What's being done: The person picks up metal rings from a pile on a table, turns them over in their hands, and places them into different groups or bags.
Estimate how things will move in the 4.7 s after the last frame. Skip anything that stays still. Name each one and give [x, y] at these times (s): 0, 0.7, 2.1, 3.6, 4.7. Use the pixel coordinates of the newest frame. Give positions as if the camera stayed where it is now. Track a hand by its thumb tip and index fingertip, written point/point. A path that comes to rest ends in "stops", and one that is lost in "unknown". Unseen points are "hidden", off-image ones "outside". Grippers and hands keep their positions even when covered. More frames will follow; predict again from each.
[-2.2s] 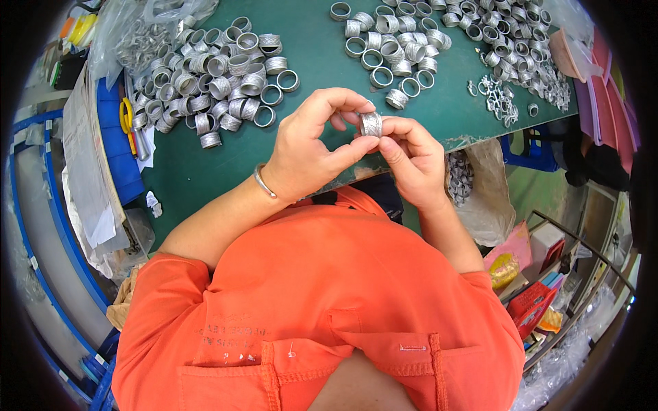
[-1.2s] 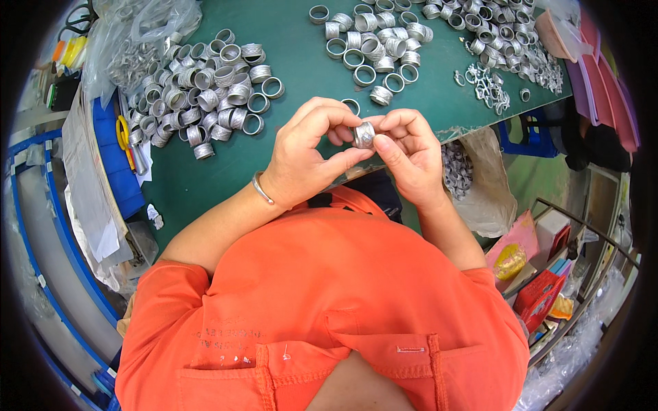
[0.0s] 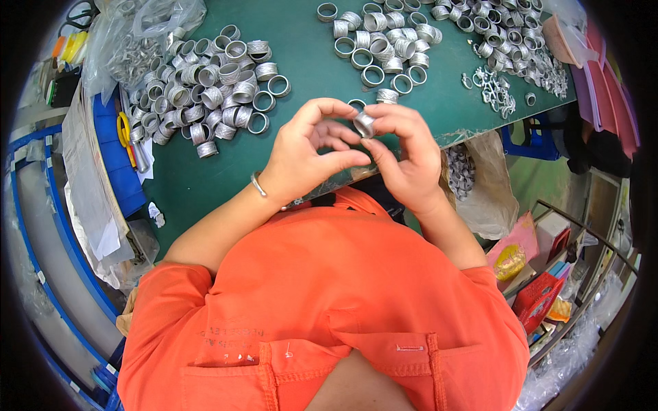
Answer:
silver metal ring: [364, 124] [262, 103] [263, 100] hidden hidden
silver metal ring: [388, 98] [387, 116] hidden hidden hidden
silver metal ring: [356, 106] [356, 106] [369, 119] hidden hidden
silver metal ring: [402, 83] [402, 83] [402, 83] [373, 119] hidden
left hand: [358, 150]/[349, 114] [258, 103]/[259, 90] [361, 134]/[360, 105] [362, 123]/[362, 89] [374, 90]/[372, 46]
right hand: [363, 144]/[365, 126] [396, 113]/[402, 101] [391, 110]/[383, 104] [379, 136]/[402, 104] [425, 102]/[429, 93]

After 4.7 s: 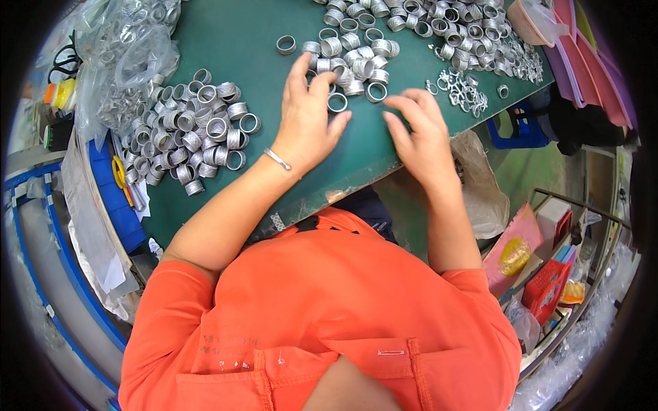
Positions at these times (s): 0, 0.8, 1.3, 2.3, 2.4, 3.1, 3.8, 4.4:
silver metal ring: [376, 91] [378, 131] [378, 145] [376, 165] [374, 165] [370, 163] [241, 116] [257, 95]
silver metal ring: hidden hidden [348, 116] [348, 116] [348, 116] [348, 116] [348, 117] [349, 130]
left hand: [342, 113]/[333, 72] [362, 128]/[368, 113] [371, 156]/[374, 133] [376, 185]/[378, 143] [377, 185]/[379, 145] [373, 182]/[361, 159] [246, 125]/[241, 108] [316, 128]/[323, 109]
right hand: [392, 117]/[395, 107] [381, 151]/[402, 120] [385, 154]/[391, 135] [393, 140]/[359, 166] [391, 141]/[358, 168] [394, 147]/[358, 176] [350, 127]/[362, 121] [352, 146]/[352, 118]

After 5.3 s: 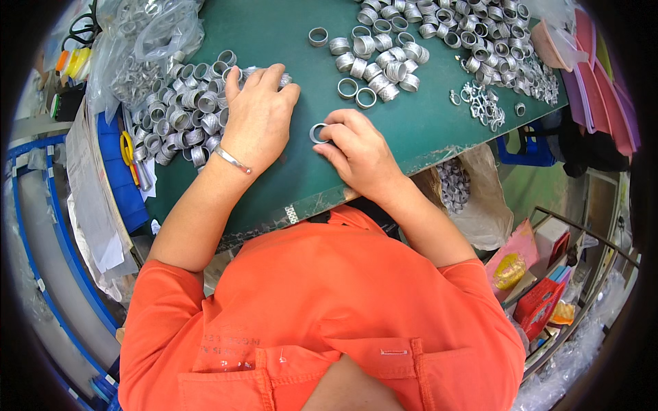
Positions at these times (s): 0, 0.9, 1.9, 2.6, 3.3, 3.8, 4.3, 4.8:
silver metal ring: [347, 88] [355, 106] [315, 114] hidden hidden hidden hidden hidden
silver metal ring: [366, 98] [392, 121] [345, 118] hidden hidden hidden hidden hidden
silver metal ring: hidden hidden hidden [403, 94] [386, 126] [338, 112] [338, 112] [330, 114]
silver metal ring: hidden hidden hidden [380, 86] [380, 86] [379, 86] [384, 118] [387, 128]
left hand: [282, 104]/[291, 91] [331, 97]/[358, 89] [308, 119]/[319, 108] [281, 112]/[288, 104] [367, 135]/[363, 116] [310, 121]/[317, 102] [304, 115]/[302, 98] [318, 112]/[329, 103]
right hand: [328, 143]/[333, 132] [397, 137]/[399, 102] [352, 113]/[349, 111] [396, 108]/[402, 96] [390, 128]/[393, 128] [370, 100]/[384, 90] [379, 114]/[395, 94] [386, 122]/[400, 111]

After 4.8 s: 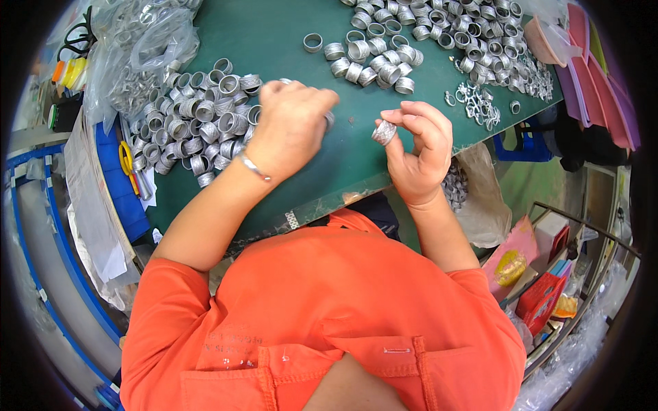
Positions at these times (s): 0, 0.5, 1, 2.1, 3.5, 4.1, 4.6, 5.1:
silver metal ring: [404, 85] [404, 85] [417, 93] [381, 106] [381, 106] [379, 115] [378, 122] [390, 128]
silver metal ring: hidden hidden hidden [397, 82] [414, 108] [391, 153] [345, 120] [303, 93]
left hand: [315, 118]/[325, 109] [264, 100]/[278, 92] [378, 84]/[358, 35] [375, 91]/[365, 57] [367, 139]/[375, 92] [388, 158]/[401, 129] [260, 81]/[263, 66] [276, 68]/[278, 65]
right hand: [383, 127]/[396, 115] [476, 170]/[471, 164] [419, 95]/[422, 89] [393, 95]/[405, 73] [407, 120]/[420, 93] [402, 133]/[377, 162] [379, 124]/[382, 112] [391, 124]/[379, 123]

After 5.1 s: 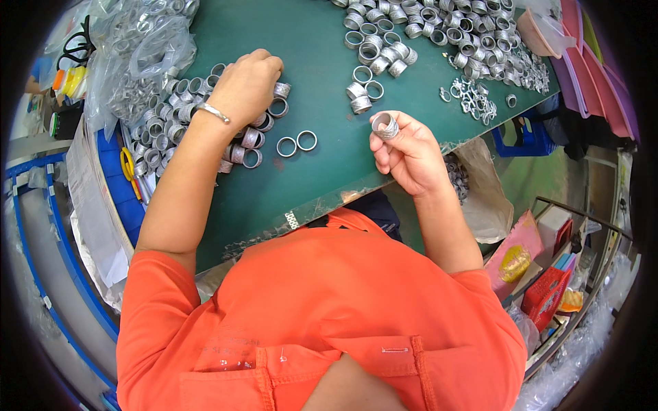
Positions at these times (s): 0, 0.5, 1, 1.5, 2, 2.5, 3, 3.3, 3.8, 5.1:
silver metal ring: [386, 126] [363, 138] [450, 165] hidden hidden hidden hidden hidden hidden hidden
silver metal ring: [297, 94] [262, 76] stops
silver metal ring: [361, 104] [361, 104] [361, 104] [370, 109] [357, 137] [311, 139] [304, 115] [320, 100] [323, 92] hidden
silver metal ring: [356, 91] [356, 91] [356, 91] [356, 91] [356, 91] [356, 91] [356, 91] [345, 104] [353, 127] hidden
silver metal ring: [374, 90] [374, 90] [374, 90] [374, 90] [374, 90] [374, 90] [374, 90] [374, 90] [374, 90] [360, 123]
left hand: [271, 72]/[273, 69] [355, 154]/[359, 124] [335, 143]/[338, 130] [335, 137]/[335, 120] [351, 152]/[338, 93] [314, 136]/[322, 119] [284, 120]/[294, 114] [307, 123]/[316, 114] [312, 103]/[320, 96] [351, 131]/[342, 100]
right hand: [385, 122]/[374, 121] [367, 136]/[362, 134] [455, 160]/[449, 151] [375, 108]/[376, 99] [374, 132]/[374, 112] [366, 132]/[354, 120] [364, 94]/[364, 91] [354, 102]/[357, 97] [365, 133]/[365, 131] [365, 136]/[382, 109]

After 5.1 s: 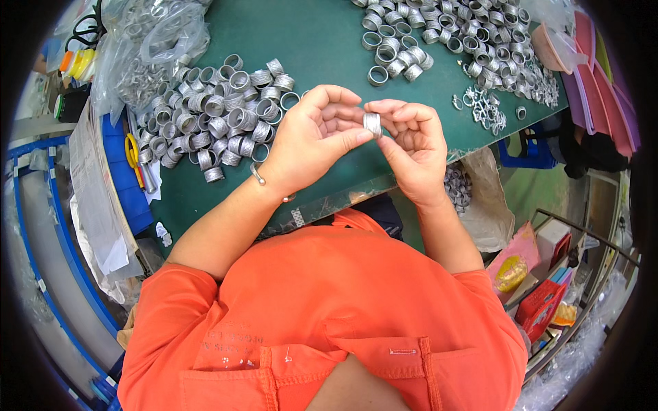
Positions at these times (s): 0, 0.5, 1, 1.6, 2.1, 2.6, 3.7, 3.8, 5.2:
silver metal ring: [378, 75] [378, 75] [369, 123] [360, 134] [293, 106] hidden hidden hidden hidden
silver metal ring: hidden hidden [394, 68] [394, 68] [386, 58] [393, 92] [348, 104] [350, 110] hidden
left hand: [364, 131]/[356, 100] [305, 125]/[313, 119] [345, 132]/[340, 110] [356, 152]/[351, 120] [293, 123]/[293, 106] [308, 138]/[320, 123] [346, 121]/[326, 73] [346, 129]/[327, 76] [336, 125]/[315, 71]
right hand: [378, 137]/[397, 112] [373, 101]/[374, 88] [374, 136]/[386, 120] [365, 147]/[372, 127] [393, 52]/[396, 48] [399, 87]/[398, 80] [370, 109]/[380, 87] [373, 105]/[374, 86] [360, 105]/[361, 88]

